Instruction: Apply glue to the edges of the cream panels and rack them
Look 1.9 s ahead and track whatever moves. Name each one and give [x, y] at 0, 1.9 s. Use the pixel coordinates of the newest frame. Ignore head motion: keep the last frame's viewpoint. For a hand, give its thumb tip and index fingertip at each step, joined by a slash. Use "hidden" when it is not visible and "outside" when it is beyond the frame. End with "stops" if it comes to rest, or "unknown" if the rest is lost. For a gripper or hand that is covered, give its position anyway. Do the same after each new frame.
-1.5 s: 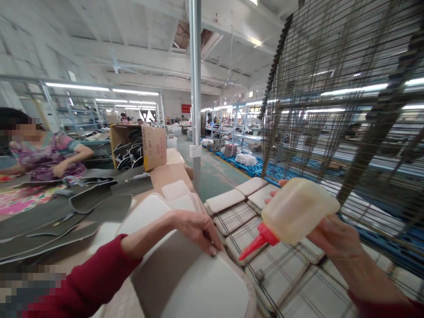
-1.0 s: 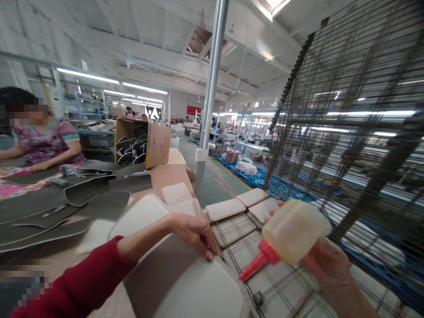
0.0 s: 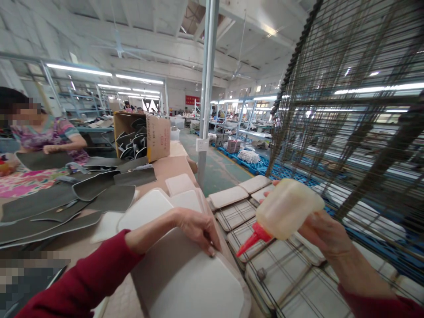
glue squeeze bottle with red nozzle: [285, 212] [295, 236]
cream rounded panel: [189, 281] [188, 297]
left hand: [216, 267]/[220, 266] [219, 278]/[227, 284]
right hand: [303, 210]/[277, 186] [324, 233]/[282, 200]

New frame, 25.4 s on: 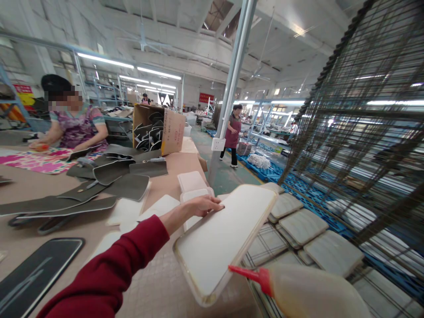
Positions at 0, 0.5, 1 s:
cream rounded panel: [224, 240] [222, 232] [233, 230]

